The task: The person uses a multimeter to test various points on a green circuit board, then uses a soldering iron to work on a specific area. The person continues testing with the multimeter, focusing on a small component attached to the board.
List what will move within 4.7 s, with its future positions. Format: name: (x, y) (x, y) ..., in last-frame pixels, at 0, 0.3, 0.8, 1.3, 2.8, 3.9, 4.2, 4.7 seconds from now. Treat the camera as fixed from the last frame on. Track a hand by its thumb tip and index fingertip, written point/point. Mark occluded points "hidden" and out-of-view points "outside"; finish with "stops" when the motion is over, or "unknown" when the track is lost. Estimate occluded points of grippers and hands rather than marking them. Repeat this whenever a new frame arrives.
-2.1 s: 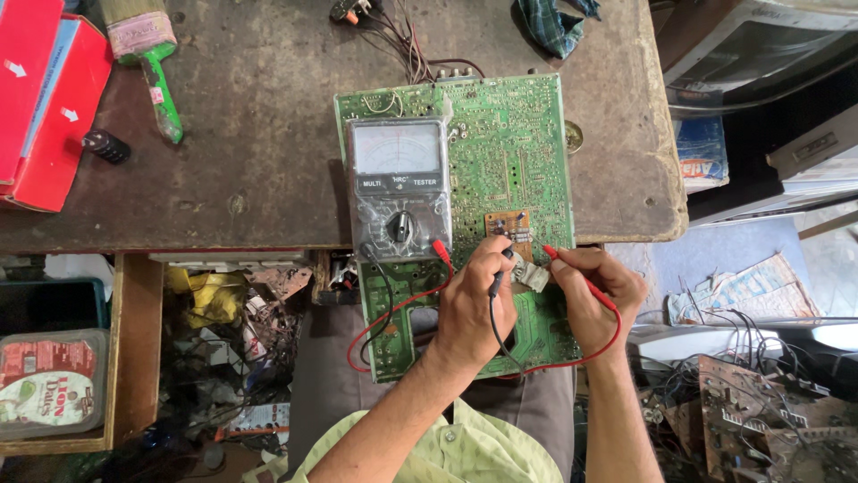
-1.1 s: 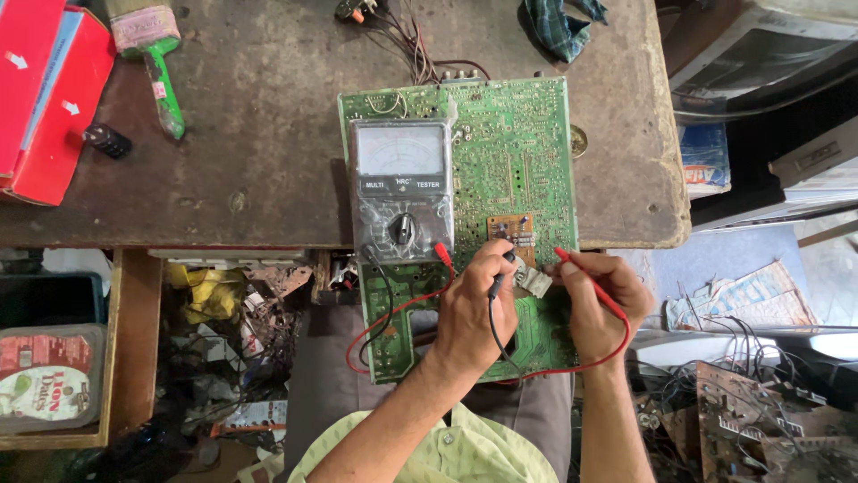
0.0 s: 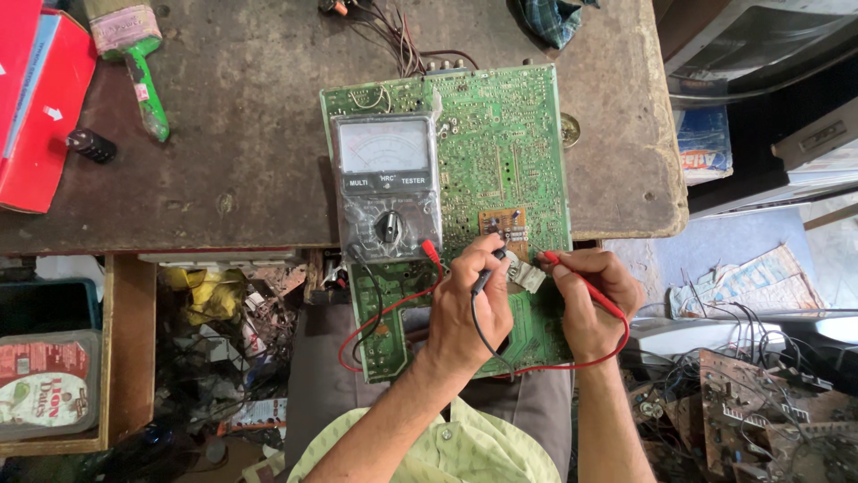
left hand: (505, 264)/(486, 257) (506, 264)/(484, 256) (504, 265)/(488, 257) (508, 263)/(497, 255) (508, 264)/(491, 256) (510, 268)/(501, 262) stops

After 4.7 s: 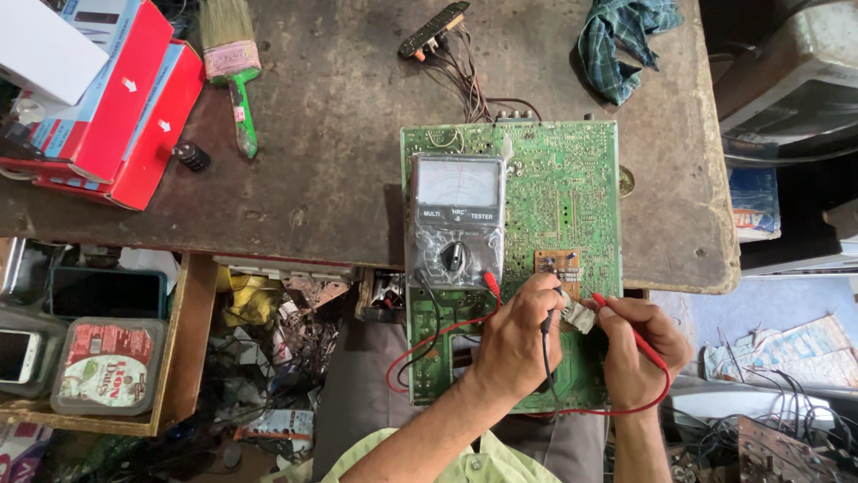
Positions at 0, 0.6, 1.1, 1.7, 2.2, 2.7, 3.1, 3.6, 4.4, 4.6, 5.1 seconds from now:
black multimeter probe: (551, 311) (551, 312) (551, 311) (533, 309) (536, 307) (541, 309) (551, 310) (554, 308) (554, 308) (547, 303) (540, 300)
left hand: (556, 306)/(552, 298) (557, 306)/(553, 298) (557, 306)/(552, 299) (550, 304)/(532, 294) (552, 302)/(538, 292) (549, 301)/(545, 294) (557, 300)/(552, 292) (559, 300)/(554, 291) (559, 300)/(555, 291) (559, 300)/(552, 289) (556, 296)/(541, 282)

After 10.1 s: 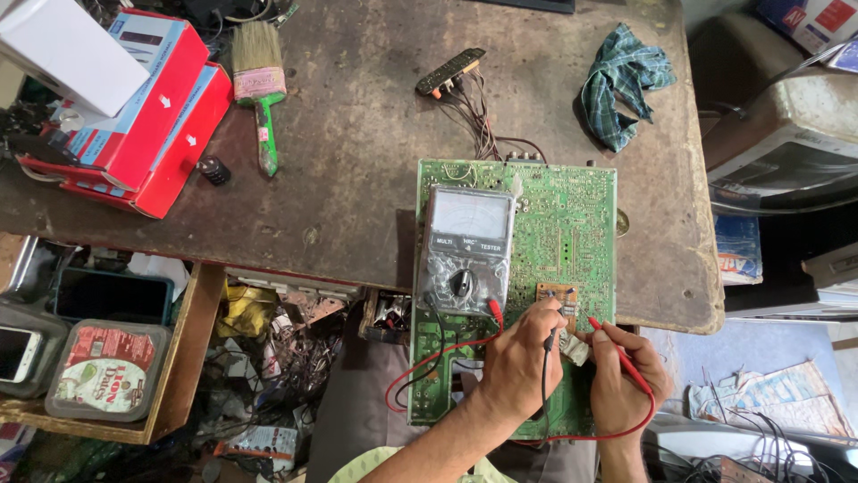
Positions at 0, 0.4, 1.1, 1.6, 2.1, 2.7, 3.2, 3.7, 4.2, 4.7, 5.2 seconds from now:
black multimeter probe: (554, 331) (552, 331) (533, 333) (542, 334) (545, 341) (549, 339) (532, 364) (499, 383) (509, 367) (518, 378) (493, 364)
red multimeter probe: (621, 356) (620, 355) (615, 358) (618, 364) (614, 363) (615, 363) (647, 389) (604, 374) (667, 434) (662, 427) (624, 404)
small brown circuit board with white socket: (559, 309) (559, 309) (559, 309) (559, 309) (559, 309) (559, 309) (559, 309) (553, 329) (605, 370) (590, 361) (557, 349)
left hand: (556, 328)/(552, 318) (558, 327)/(552, 316) (549, 332)/(538, 311) (549, 332)/(545, 314) (552, 331)/(549, 323) (549, 332)/(551, 323) (548, 354)/(543, 350) (521, 375)/(509, 368) (538, 378)/(519, 363) (547, 387)/(529, 369) (522, 374)/(507, 357)
right hand: (604, 334)/(604, 328) (603, 334)/(603, 329) (598, 336)/(601, 332) (600, 344)/(599, 343) (598, 344)/(595, 342) (602, 344)/(599, 342) (638, 371)/(634, 353) (557, 369)/(579, 345) (645, 394)/(630, 375) (653, 381)/(620, 366) (576, 392)/(592, 383)

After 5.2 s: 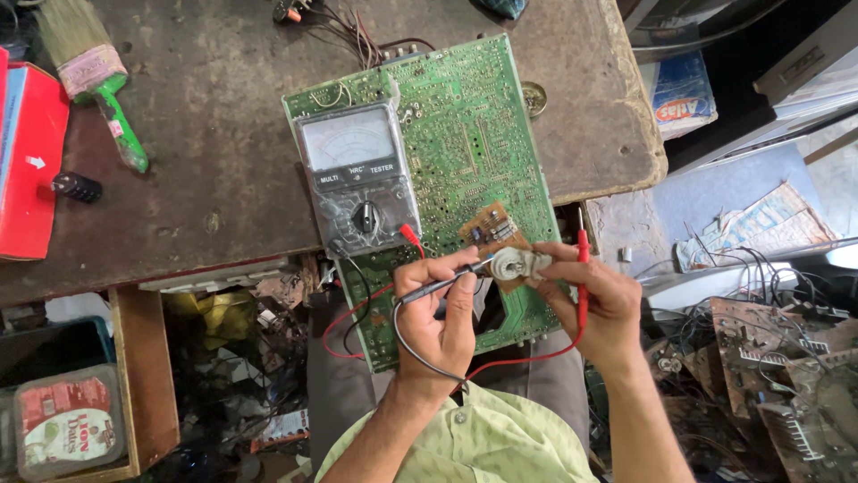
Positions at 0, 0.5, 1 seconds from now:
red multimeter probe: (583, 278) (554, 275) (586, 268)
small brown circuit board with white socket: (500, 247) (517, 217) (512, 239)
right hand: (536, 282)/(547, 268) (493, 282)/(523, 272) (549, 279)/(560, 264)

